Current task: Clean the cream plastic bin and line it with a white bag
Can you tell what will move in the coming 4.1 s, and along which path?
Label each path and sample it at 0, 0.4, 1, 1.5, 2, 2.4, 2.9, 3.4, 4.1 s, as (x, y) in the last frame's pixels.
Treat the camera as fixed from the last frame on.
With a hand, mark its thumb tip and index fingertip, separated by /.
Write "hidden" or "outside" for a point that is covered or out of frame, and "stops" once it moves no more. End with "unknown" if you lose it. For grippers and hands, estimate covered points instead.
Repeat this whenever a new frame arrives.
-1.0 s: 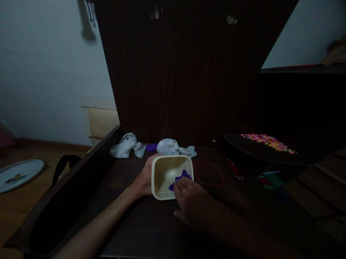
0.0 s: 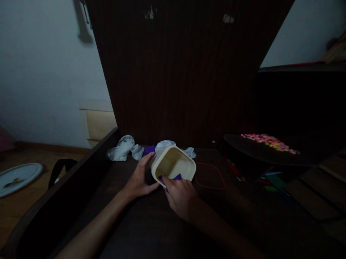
cream plastic bin: (173, 169) (173, 173) (168, 176) (167, 175) (169, 176) (168, 177) (167, 177) (166, 178) (168, 180)
purple cleaning cloth: (171, 180) (159, 187) (156, 192) (154, 191) (154, 191) (152, 185) (161, 193) (177, 184) (161, 190)
left hand: (160, 182)/(152, 155) (163, 183)/(154, 157) (163, 190)/(159, 158) (161, 183)/(154, 158) (160, 186)/(155, 159) (161, 186)/(156, 159) (162, 193)/(157, 161) (162, 191)/(158, 163) (163, 190)/(157, 161)
right hand: (168, 190)/(162, 182) (154, 187)/(154, 186) (147, 201)/(149, 180) (148, 197)/(147, 178) (145, 200)/(146, 191) (141, 205)/(146, 183) (153, 225)/(155, 195) (174, 207)/(169, 190) (140, 231)/(147, 196)

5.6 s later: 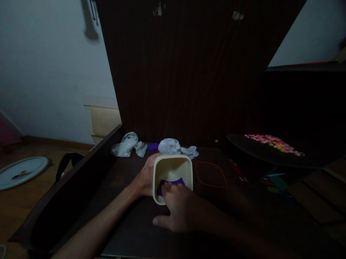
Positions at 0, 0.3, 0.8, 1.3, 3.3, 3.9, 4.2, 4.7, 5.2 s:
purple cleaning cloth: (171, 185) (161, 187) (161, 185) (177, 181) (173, 176) (171, 179) (172, 181) (175, 184) (178, 187)
left hand: (166, 190)/(162, 159) (166, 190)/(161, 157) (165, 187)/(160, 158) (169, 194)/(163, 158) (168, 192)/(164, 162) (168, 188)/(164, 161) (161, 177)/(162, 160) (165, 188)/(161, 159) (168, 193)/(163, 158)
right hand: (153, 224)/(161, 198) (145, 215)/(154, 196) (151, 234)/(156, 198) (162, 228)/(174, 198) (160, 232)/(162, 188) (143, 229)/(148, 193) unknown

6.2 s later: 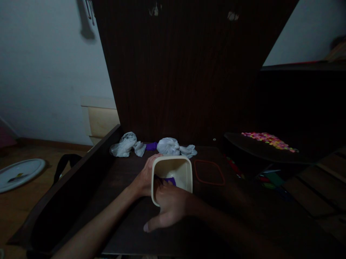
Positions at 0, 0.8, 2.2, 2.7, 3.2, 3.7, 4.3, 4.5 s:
purple cleaning cloth: (168, 182) (175, 184) (175, 187) (171, 178) (165, 183) (172, 191) (170, 178) (169, 179)
right hand: (145, 238)/(146, 188) (155, 244)/(162, 195) (154, 225)/(163, 190) (144, 228)/(152, 193) (141, 229)/(150, 184) (165, 241)/(163, 192) (161, 231)/(163, 186) (153, 231)/(158, 183)

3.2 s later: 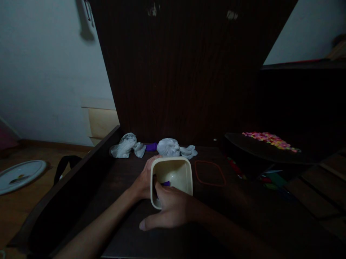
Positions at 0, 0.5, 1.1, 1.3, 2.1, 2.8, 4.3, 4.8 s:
cream plastic bin: (172, 182) (172, 182) (174, 185) (174, 184) (172, 181) (172, 183) (172, 171) (174, 165)
purple cleaning cloth: (164, 185) (172, 193) (170, 180) (169, 180) (174, 193) (169, 180) (176, 182) (161, 175)
left hand: (166, 189)/(160, 159) (166, 194)/(160, 159) (167, 194)/(163, 162) (168, 191)/(163, 163) (167, 193)/(161, 159) (166, 190)/(161, 161) (166, 185)/(157, 150) (165, 183)/(159, 155)
right hand: (140, 232)/(150, 185) (165, 244)/(163, 194) (160, 233)/(163, 187) (153, 233)/(158, 185) (164, 235)/(162, 199) (156, 230)/(159, 185) (175, 194)/(170, 189) (160, 183)/(160, 183)

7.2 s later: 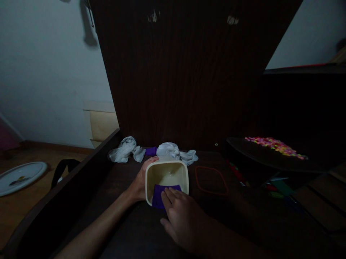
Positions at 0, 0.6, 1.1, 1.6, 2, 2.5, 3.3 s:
purple cleaning cloth: (164, 195) (173, 189) (159, 194) (161, 196) (181, 184) (175, 185) (159, 185)
right hand: (161, 220)/(162, 193) (161, 210)/(160, 196) (138, 234)/(148, 191) (149, 233)/(150, 196) (177, 199)/(173, 187) (165, 218)/(166, 198) (143, 229)/(150, 195)

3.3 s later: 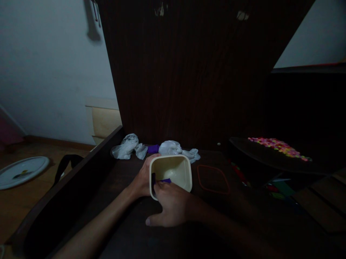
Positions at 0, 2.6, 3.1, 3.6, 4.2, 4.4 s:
cream plastic bin: (171, 177) (175, 183) (174, 182) (172, 179) (174, 181) (174, 182)
purple cleaning cloth: (162, 182) (173, 176) (170, 178) (165, 182) (179, 187) (174, 181)
right hand: (146, 224)/(153, 191) (165, 224)/(162, 183) (144, 225)/(146, 191) (151, 241)/(150, 186) (179, 249)/(169, 194) (173, 238)/(166, 194)

